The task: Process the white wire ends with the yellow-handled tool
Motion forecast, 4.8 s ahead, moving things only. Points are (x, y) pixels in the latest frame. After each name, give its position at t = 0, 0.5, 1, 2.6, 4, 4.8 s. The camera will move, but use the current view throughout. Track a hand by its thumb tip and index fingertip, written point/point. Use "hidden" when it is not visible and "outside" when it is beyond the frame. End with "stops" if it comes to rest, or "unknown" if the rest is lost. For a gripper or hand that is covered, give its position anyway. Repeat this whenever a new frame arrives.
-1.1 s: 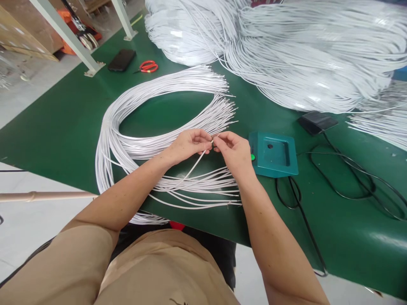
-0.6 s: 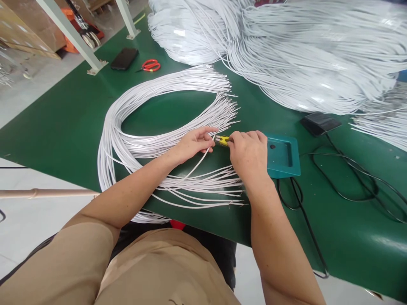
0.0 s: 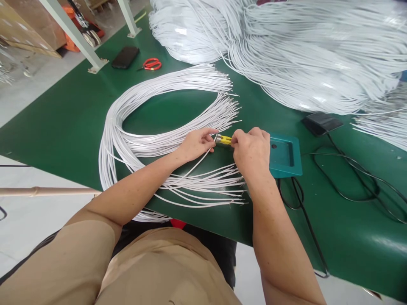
right hand: (241, 140)/(233, 143) (229, 132)/(225, 130) (226, 133)/(221, 134) (251, 129)/(245, 126) (343, 227)/(335, 223) (336, 225)/(332, 223)

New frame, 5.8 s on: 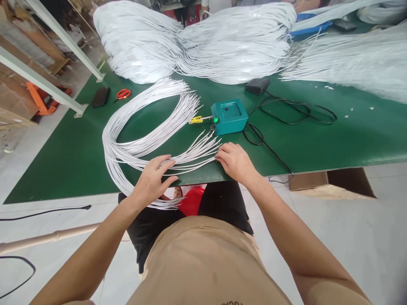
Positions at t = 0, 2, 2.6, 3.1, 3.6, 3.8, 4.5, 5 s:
bundle of white wires: (167, 165) (148, 188) (72, 90) (99, 99) (125, 107) stops
bundle of white wires: hidden hidden hidden hidden hidden (162, 131) (131, 68) (181, 121)
left hand: (175, 176)/(176, 163) (150, 191)/(155, 193) (69, 69)/(53, 70) unknown
right hand: (218, 156)/(217, 161) (247, 147)/(247, 151) (249, 147)/(248, 152) (248, 144)/(248, 147) (248, 145)/(247, 148) (248, 146)/(248, 149) (247, 145)/(245, 150) (196, 103)/(195, 109)

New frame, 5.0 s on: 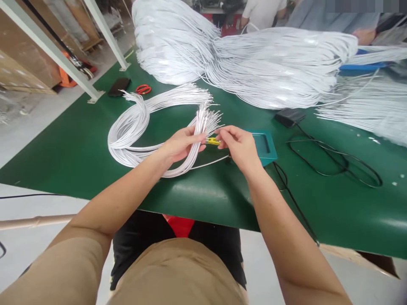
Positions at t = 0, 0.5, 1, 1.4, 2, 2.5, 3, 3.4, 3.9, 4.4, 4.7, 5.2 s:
bundle of white wires: (196, 144) (190, 144) (188, 147) (190, 147) (189, 147) (188, 147) (190, 147) (193, 148) (195, 149) (194, 149) (192, 148) (202, 154)
single white wire: hidden (193, 167) (189, 172) (190, 172) (190, 174) (191, 173) (192, 174) (194, 175) (195, 176) (194, 177) (192, 175) (197, 181)
left hand: (210, 135)/(206, 134) (204, 136)/(196, 136) (200, 138)/(192, 137) (202, 139)/(193, 137) (201, 141)/(193, 138) (201, 139)/(193, 137) (201, 140)/(201, 130) (202, 143)/(205, 133) (203, 146)/(205, 136) (202, 146)/(204, 136) (203, 142)/(203, 133) (212, 160)/(210, 153)
right hand: (220, 131)/(215, 135) (199, 130)/(201, 133) (200, 126)/(202, 131) (201, 131)/(204, 136) (201, 130)/(200, 129) (201, 131)/(204, 136) (202, 135)/(202, 139) (216, 137)/(216, 137) (220, 139)/(218, 140) (230, 133)/(232, 127) (217, 131)/(213, 133) (221, 139)/(220, 155)

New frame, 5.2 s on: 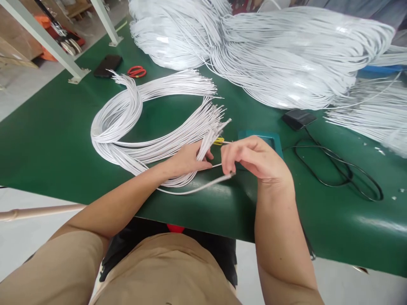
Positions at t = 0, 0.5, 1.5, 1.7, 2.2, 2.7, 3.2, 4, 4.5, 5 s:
bundle of white wires: (201, 156) (191, 150) (189, 149) (189, 149) (187, 147) (190, 147) (190, 148) (193, 147) (187, 146) (186, 145)
single white wire: hidden (203, 147) (194, 163) (193, 161) (192, 160) (195, 162) (195, 163) (194, 163) (191, 161) (190, 180)
left hand: (212, 165)/(210, 155) (203, 151)/(199, 146) (208, 146)/(199, 146) (207, 145)/(198, 143) (204, 142)/(196, 138) (207, 143)/(208, 131) (206, 143)/(206, 133) (202, 144)/(204, 135) (202, 140)/(201, 131) (202, 137)/(201, 133)
right hand: (229, 148)/(224, 165) (207, 140)/(214, 151) (207, 136)/(204, 134) (207, 134)/(207, 137) (212, 131)/(210, 137) (212, 137)/(212, 140) (221, 143)/(220, 140) (223, 140)/(219, 141) (224, 134)/(223, 129) (199, 157)/(199, 166)

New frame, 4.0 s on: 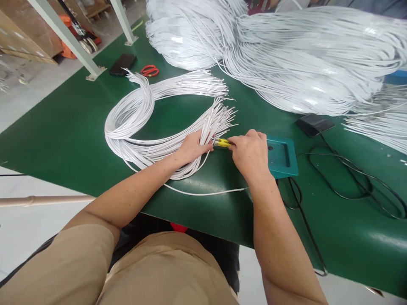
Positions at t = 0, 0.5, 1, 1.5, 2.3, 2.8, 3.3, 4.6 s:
single white wire: (203, 164) (201, 163) (199, 182) (203, 188) stops
left hand: (211, 146)/(213, 137) (212, 142)/(212, 132) (212, 139)/(211, 135) (220, 146)/(212, 144) (219, 146)/(209, 145) (219, 147)/(209, 147) (217, 147)/(208, 146) (215, 146)/(218, 134)
right hand: (233, 143)/(229, 143) (236, 137)/(235, 132) (208, 159)/(208, 168) (216, 137)/(217, 142) (221, 134)/(221, 141) (220, 138)/(219, 136) (224, 139)/(221, 136) (232, 142)/(230, 143)

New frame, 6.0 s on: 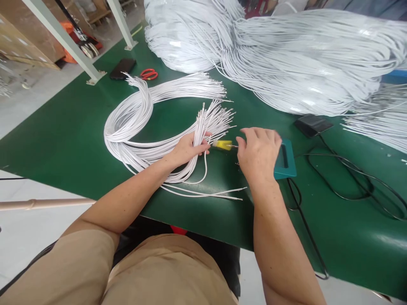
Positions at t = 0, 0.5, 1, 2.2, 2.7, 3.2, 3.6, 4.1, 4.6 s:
single white wire: (206, 172) (207, 173) (206, 172) (200, 180) hidden hidden hidden hidden hidden
single white wire: hidden hidden hidden hidden (205, 159) (211, 169) stops
left hand: (210, 146)/(211, 136) (214, 149)/(214, 139) (211, 147)/(212, 140) (211, 145)/(210, 143) (214, 151)/(211, 145) (216, 149)/(204, 148) (217, 148)/(205, 148) (215, 149)/(208, 151) (213, 146)/(202, 146)
right hand: (240, 137)/(238, 134) (219, 141)/(216, 146) (231, 148)/(228, 143) (199, 160)/(199, 162) (219, 141)/(219, 145) (213, 140)/(214, 143) (215, 138)/(215, 143) (217, 139)/(216, 140) (216, 143)/(219, 148)

